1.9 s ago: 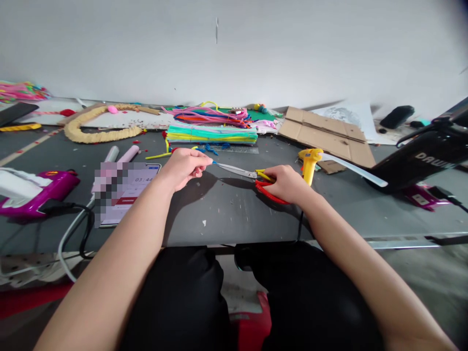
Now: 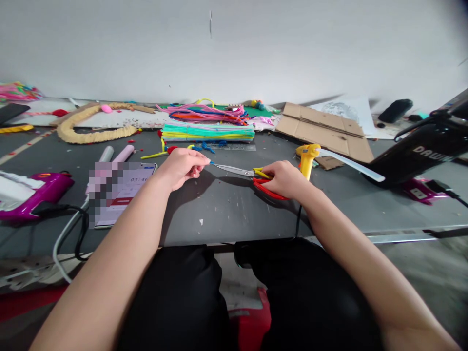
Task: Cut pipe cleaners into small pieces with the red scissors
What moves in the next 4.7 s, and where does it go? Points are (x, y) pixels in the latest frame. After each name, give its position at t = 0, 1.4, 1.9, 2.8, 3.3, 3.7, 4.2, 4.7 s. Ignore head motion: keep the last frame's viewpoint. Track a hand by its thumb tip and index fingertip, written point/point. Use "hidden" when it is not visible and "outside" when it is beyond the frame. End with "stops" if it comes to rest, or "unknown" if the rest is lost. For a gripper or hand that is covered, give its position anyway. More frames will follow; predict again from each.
red and yellow scissors: (257, 175) (259, 168) (262, 162) (262, 158) (246, 154) (253, 159) (247, 150) (264, 150)
short blue pipe cleaner piece: hidden hidden hidden hidden (218, 167) (217, 173) (214, 168) (207, 146)
left hand: (209, 163)/(207, 164) (184, 161)/(187, 165) (195, 143)/(193, 148) (213, 147)/(217, 149) (217, 169)/(219, 172) (213, 174)/(214, 172) (214, 164)/(212, 171) (204, 143)/(208, 154)
right hand: (259, 183)/(269, 186) (260, 176)/(268, 181) (260, 168)/(272, 176) (258, 166)/(271, 172) (225, 166)/(236, 169) (226, 171)/(240, 168) (216, 165)/(232, 166) (242, 156)/(256, 171)

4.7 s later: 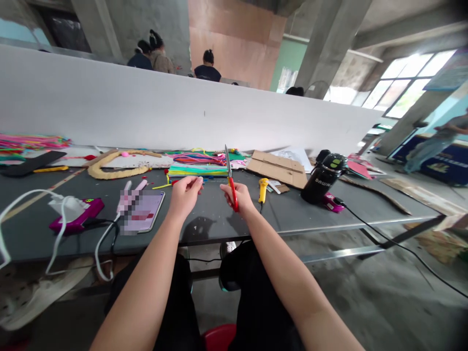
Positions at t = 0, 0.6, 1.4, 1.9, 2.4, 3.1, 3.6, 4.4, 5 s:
red and yellow scissors: (231, 181) (227, 191) (224, 192) (224, 194) (225, 194) (230, 193) (240, 186) (235, 187) (235, 190)
short blue pipe cleaner piece: (203, 180) (201, 169) (204, 171) (205, 171) (205, 173) (207, 174) (221, 194) (222, 196) (212, 181)
left hand: (203, 179)/(203, 184) (201, 165)/(201, 175) (205, 167)/(205, 174) (207, 168)/(205, 174) (206, 170)/(205, 177) (210, 173)/(206, 177) (226, 194)/(222, 198) (226, 196)/(222, 198) (213, 181)/(211, 186)
right hand: (220, 185)/(228, 192) (221, 199)/(231, 202) (220, 199)/(229, 204) (220, 201)/(224, 203) (222, 200)/(228, 204) (226, 201)/(234, 204) (224, 190)/(234, 192) (220, 194)/(231, 192) (228, 197)/(239, 200)

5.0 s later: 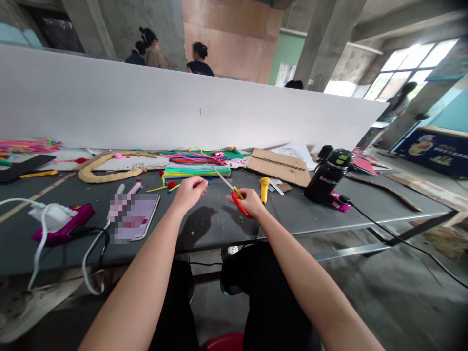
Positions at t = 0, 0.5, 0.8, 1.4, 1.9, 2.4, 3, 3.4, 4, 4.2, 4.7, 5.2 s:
red and yellow scissors: (233, 191) (225, 200) stops
short blue pipe cleaner piece: (208, 182) (197, 182) stops
left hand: (209, 183)/(207, 188) (197, 181)/(196, 186) (197, 181)/(196, 185) (198, 182)/(196, 185) (198, 181)/(196, 185) (199, 181)/(197, 185) (200, 181)/(197, 184) (200, 181)/(198, 184) (195, 184)/(191, 189) stops
right hand: (226, 199)/(238, 202) (221, 210)/(233, 209) (221, 208)/(231, 209) (220, 208)/(230, 210) (221, 209)/(231, 210) (221, 208)/(233, 209) (221, 209)/(231, 210) (221, 208)/(232, 209) stops

